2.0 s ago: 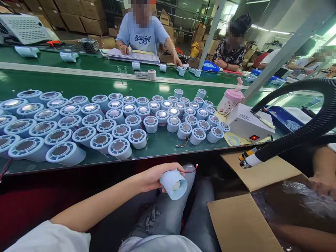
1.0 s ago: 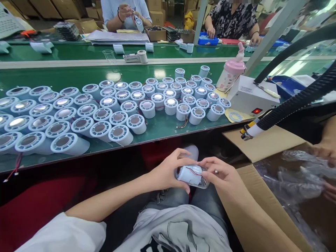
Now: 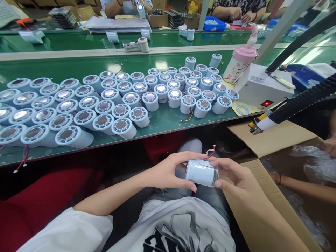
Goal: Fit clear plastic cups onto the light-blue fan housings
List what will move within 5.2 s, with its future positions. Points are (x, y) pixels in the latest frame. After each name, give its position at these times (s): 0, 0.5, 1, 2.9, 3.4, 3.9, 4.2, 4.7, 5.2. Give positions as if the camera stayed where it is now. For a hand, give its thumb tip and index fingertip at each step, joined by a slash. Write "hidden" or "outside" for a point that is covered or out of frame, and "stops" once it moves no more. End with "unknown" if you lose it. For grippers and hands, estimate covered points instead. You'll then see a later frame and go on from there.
light-blue fan housing: (187, 104) (187, 104) (187, 104) (187, 104) (183, 102) (183, 113) (188, 168) (199, 163) (203, 166)
clear plastic cup: hidden hidden hidden hidden hidden (241, 168) (210, 152) (209, 167) (210, 168)
right hand: (213, 181)/(211, 167) (217, 169)/(210, 165) (215, 160)/(209, 173) unknown

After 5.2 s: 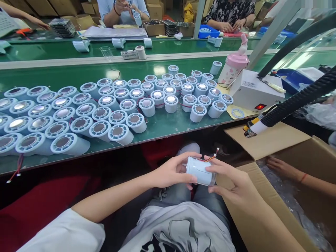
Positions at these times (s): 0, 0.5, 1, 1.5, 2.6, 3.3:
clear plastic cup: (206, 174) (206, 178) (207, 178) (208, 178) (208, 179) (212, 180)
left hand: (199, 183)/(203, 157) (198, 200)/(207, 160) (196, 199)/(208, 161) (195, 200)/(209, 163) (197, 200)/(205, 160) (191, 198)/(195, 170)
right hand: (208, 187)/(204, 170) (212, 189)/(209, 167) (214, 174)/(208, 167) (215, 160)/(205, 179) (208, 194)/(211, 169) (215, 195)/(214, 166)

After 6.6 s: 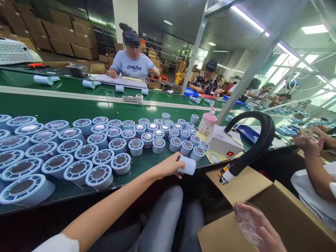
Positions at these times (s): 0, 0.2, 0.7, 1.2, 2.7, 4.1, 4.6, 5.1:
light-blue fan housing: (186, 165) (176, 204) (176, 215) (182, 222) (219, 186) (61, 141) (44, 146) (44, 146)
clear plastic cup: hidden (202, 207) (186, 220) (189, 226) (221, 194) hidden hidden hidden
light-blue fan housing: (159, 145) (159, 145) (159, 145) (159, 145) (159, 145) (159, 145) (159, 145) (162, 151)
left hand: (188, 165)/(186, 164) (182, 184)/(186, 198) (182, 241)/(186, 205) (182, 242)/(186, 203) (225, 187)/(225, 182) (71, 145)/(61, 136) (137, 146)/(125, 141) (162, 155)/(157, 146)

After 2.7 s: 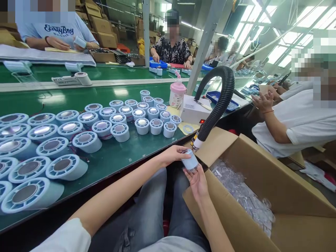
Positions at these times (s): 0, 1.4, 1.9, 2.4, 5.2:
light-blue fan housing: (190, 160) outside outside stops
clear plastic cup: (192, 166) hidden hidden hidden (182, 174)
light-blue fan housing: (120, 132) (120, 132) (120, 132) (120, 144) hidden
left hand: (194, 159)/(195, 153) outside (71, 149)/(50, 146) (122, 148)/(114, 140) (150, 92)/(160, 103)

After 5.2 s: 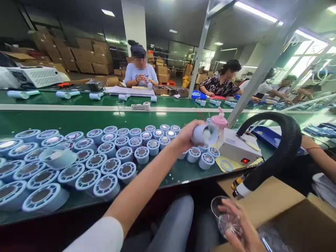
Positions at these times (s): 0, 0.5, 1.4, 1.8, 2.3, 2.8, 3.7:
clear plastic cup: (226, 217) (205, 219) (197, 240) (197, 249) (196, 251) outside (196, 251)
light-blue fan housing: (204, 134) (183, 226) (190, 235) (190, 245) (189, 249) outside (189, 247)
left hand: (203, 124)/(209, 133) (192, 226)/(197, 228) outside/(196, 216) outside/(197, 221) outside/(197, 226) outside/(195, 230) outside/(194, 225)
right hand: (224, 230)/(221, 206) (207, 232)/(197, 220) outside/(198, 234) outside/(200, 238) outside/(200, 236) (203, 233)/(198, 243) outside/(201, 227)

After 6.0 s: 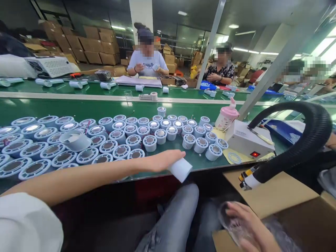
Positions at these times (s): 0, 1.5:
light-blue fan housing: (180, 169) (194, 223)
clear plastic cup: (235, 220) (202, 227)
left hand: (186, 154)/(182, 165) outside/(204, 204)
right hand: (239, 236)/(228, 209) (205, 244)/(205, 216)

